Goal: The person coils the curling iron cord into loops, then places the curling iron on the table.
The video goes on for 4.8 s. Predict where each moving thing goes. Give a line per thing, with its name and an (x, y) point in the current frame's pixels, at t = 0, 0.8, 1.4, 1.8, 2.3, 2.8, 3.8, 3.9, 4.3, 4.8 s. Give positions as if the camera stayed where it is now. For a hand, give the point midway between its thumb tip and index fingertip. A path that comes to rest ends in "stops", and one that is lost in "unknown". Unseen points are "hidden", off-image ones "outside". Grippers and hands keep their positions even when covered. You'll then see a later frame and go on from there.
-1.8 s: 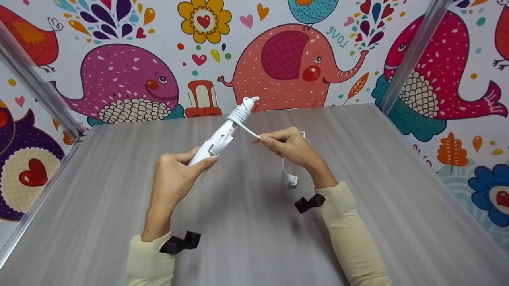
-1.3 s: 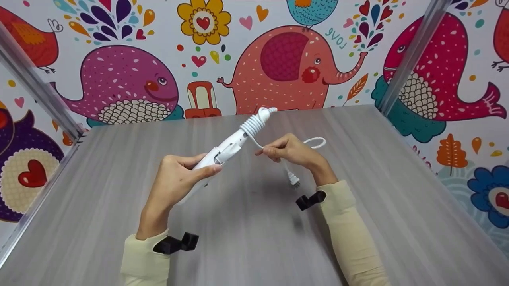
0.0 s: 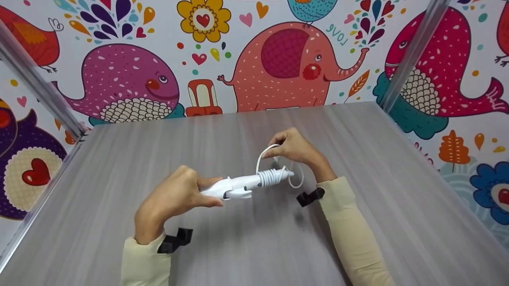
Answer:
white curling iron with cord: (236, 186) (227, 172) (221, 147) (218, 138) (225, 139) (237, 149) (238, 174) (237, 178) (239, 190) (239, 192)
left hand: (224, 196) (218, 185) (212, 162) (209, 153) (216, 154) (226, 165) (220, 185) (221, 188) (222, 198) (224, 205)
right hand: (264, 158) (250, 155) (245, 151) (243, 150) (252, 148) (256, 149) (261, 162) (261, 165) (263, 170) (266, 173)

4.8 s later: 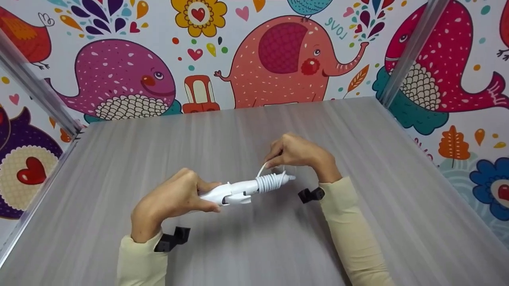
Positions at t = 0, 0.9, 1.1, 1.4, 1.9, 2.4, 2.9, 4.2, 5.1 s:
white curling iron with cord: (236, 191) (227, 176) (226, 171) (224, 174) (218, 151) (214, 134) (214, 131) (234, 161) (237, 193)
left hand: (221, 204) (217, 190) (217, 184) (215, 187) (209, 163) (204, 151) (203, 148) (219, 174) (224, 201)
right hand: (263, 171) (246, 165) (249, 161) (250, 165) (246, 162) (244, 158) (246, 148) (263, 154) (263, 157)

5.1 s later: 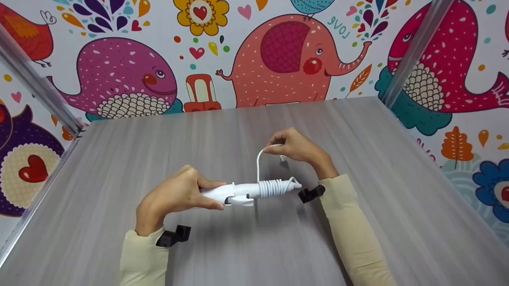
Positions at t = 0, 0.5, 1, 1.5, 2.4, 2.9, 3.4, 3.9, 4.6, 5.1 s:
white curling iron with cord: (238, 193) (237, 186) (227, 161) (225, 148) (217, 142) (234, 171) (238, 199) (237, 201) (233, 188) (225, 162)
left hand: (224, 200) (229, 196) (220, 171) (217, 165) (209, 162) (221, 184) (225, 207) (225, 213) (224, 203) (219, 176)
right hand: (265, 156) (260, 147) (258, 142) (261, 140) (262, 159) (273, 155) (259, 170) (259, 166) (252, 165) (250, 159)

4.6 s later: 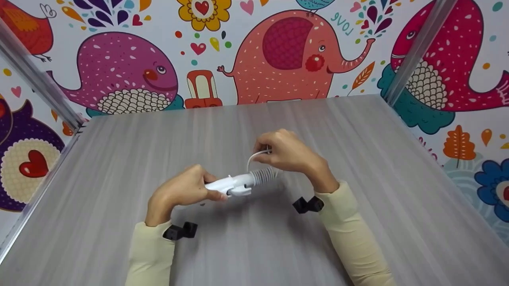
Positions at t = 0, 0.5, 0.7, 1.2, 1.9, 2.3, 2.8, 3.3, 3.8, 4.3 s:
white curling iron with cord: (234, 185) (226, 159) (224, 152) (232, 152) (243, 175) (251, 195) (253, 191) (247, 178) stops
left hand: (225, 200) (220, 173) (217, 167) (222, 170) (232, 188) (240, 206) (244, 202) (236, 187) (236, 182) (237, 179)
right hand: (253, 162) (252, 156) (253, 157) (257, 159) (262, 166) (269, 181) (261, 173) (257, 162) (257, 161) (261, 159)

